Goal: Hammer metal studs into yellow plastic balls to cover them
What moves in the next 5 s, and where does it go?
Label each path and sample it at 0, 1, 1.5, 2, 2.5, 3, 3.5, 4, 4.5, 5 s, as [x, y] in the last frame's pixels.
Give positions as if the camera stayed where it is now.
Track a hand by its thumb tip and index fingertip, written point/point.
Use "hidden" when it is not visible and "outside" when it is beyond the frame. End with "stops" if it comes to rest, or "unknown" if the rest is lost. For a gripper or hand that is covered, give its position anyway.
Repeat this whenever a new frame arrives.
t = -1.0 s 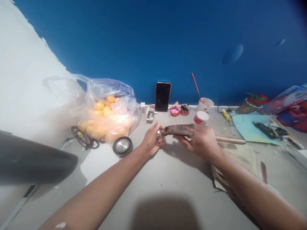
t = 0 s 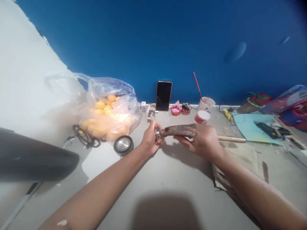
claw hammer with wooden handle: [194, 133] [202, 121] [200, 127] [202, 120] [197, 123] [201, 120] [197, 123] [202, 119] [197, 124] [200, 124]
ball covered in metal studs: [157, 134] [161, 134] [160, 134] [163, 129] [165, 131] [165, 129] [164, 131] [167, 132] [165, 133] [167, 135]
left hand: [152, 116]/[159, 129] [158, 115]/[162, 129] [159, 119]/[161, 129] [170, 131]/[166, 125] [173, 136]/[172, 128] [173, 135]/[170, 126] [173, 136]/[169, 129] [174, 137]/[172, 131] [171, 136]/[169, 134] [169, 139]/[168, 137]
right hand: [177, 136]/[179, 132] [186, 125]/[192, 128] [183, 131]/[185, 129] [187, 124]/[194, 128] [183, 127]/[188, 127] [185, 125]/[191, 126] [184, 127]/[189, 130] [185, 125]/[192, 127] [184, 129]/[189, 129] [184, 130]/[188, 127]

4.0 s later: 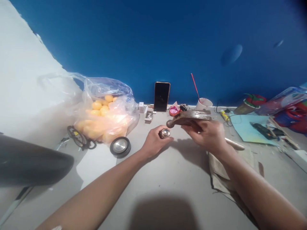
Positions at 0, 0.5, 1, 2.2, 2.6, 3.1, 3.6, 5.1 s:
claw hammer with wooden handle: [200, 120] [194, 126] [198, 125] [205, 135] stops
ball covered in metal studs: [165, 134] [163, 135] [165, 137] [168, 136] [167, 128] [167, 128] [169, 130] [146, 103]
left hand: [172, 139]/[170, 133] [169, 138]/[167, 135] [167, 141]/[166, 139] [166, 142]/[170, 130] [158, 133]/[162, 120] [165, 141]/[174, 141] [166, 134]/[169, 133] [144, 102]/[144, 102]
right hand: [183, 126]/[190, 128] [182, 131]/[187, 131] [182, 131]/[186, 129] [186, 134]/[187, 131] [185, 135]/[186, 132] [183, 133]/[186, 132] stops

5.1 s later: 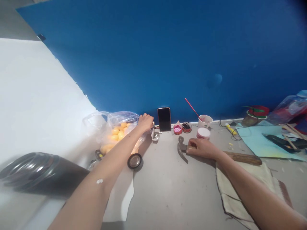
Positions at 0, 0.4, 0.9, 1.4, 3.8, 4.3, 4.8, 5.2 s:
left hand: [151, 124]/[152, 124] [155, 126]/[154, 122] [125, 119]/[125, 119] [130, 123]/[131, 123] [126, 128]/[127, 124] [165, 140]/[164, 148] [167, 145]/[169, 144] [169, 150]/[169, 144]

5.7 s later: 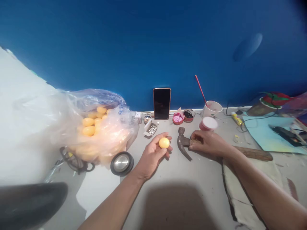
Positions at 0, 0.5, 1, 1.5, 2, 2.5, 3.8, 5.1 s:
yellow plastic ball: [164, 142] [160, 148] [159, 151] hidden hidden hidden hidden hidden
small cardboard box of metal studs: [151, 130] [151, 130] [151, 130] [153, 129] [156, 135] [156, 135] [156, 133] [151, 133]
left hand: [170, 148]/[168, 136] [171, 150]/[167, 147] [162, 142]/[162, 139] [152, 140]/[151, 135] [154, 142]/[154, 143] [155, 143]/[156, 141] [152, 143]/[153, 144] [150, 141]/[150, 139]
right hand: [190, 145]/[194, 142] [190, 145]/[194, 142] [190, 144]/[195, 143] [189, 142]/[194, 143] [189, 142]/[194, 143] [189, 143]/[196, 143] [158, 141]/[157, 145] [160, 139]/[160, 138]

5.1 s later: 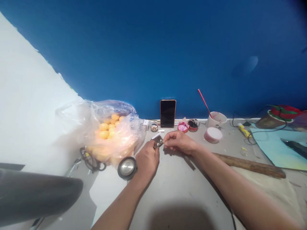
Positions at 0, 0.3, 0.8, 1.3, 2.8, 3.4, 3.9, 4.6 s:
yellow plastic ball: hidden hidden [162, 154] hidden [168, 147] stops
small metal stud: [163, 142] [165, 140] [169, 132] [167, 146] [174, 147] stops
left hand: [156, 147]/[156, 145] [165, 153]/[166, 153] [163, 154]/[167, 146] unknown
right hand: [165, 146]/[165, 144] [167, 141]/[167, 140] [170, 133]/[170, 132] [169, 144]/[170, 145] [174, 149]/[175, 148] stops

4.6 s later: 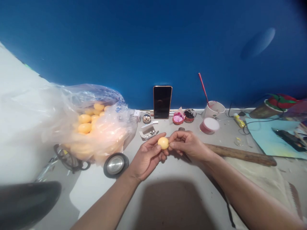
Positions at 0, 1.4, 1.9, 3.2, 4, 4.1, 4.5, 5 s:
left hand: [164, 146]/[165, 135] [167, 148]/[160, 139] [168, 150]/[161, 139] [169, 151]/[164, 139] [170, 151]/[165, 141] [170, 151]/[165, 141] [170, 151]/[165, 141] [167, 148]/[166, 138]

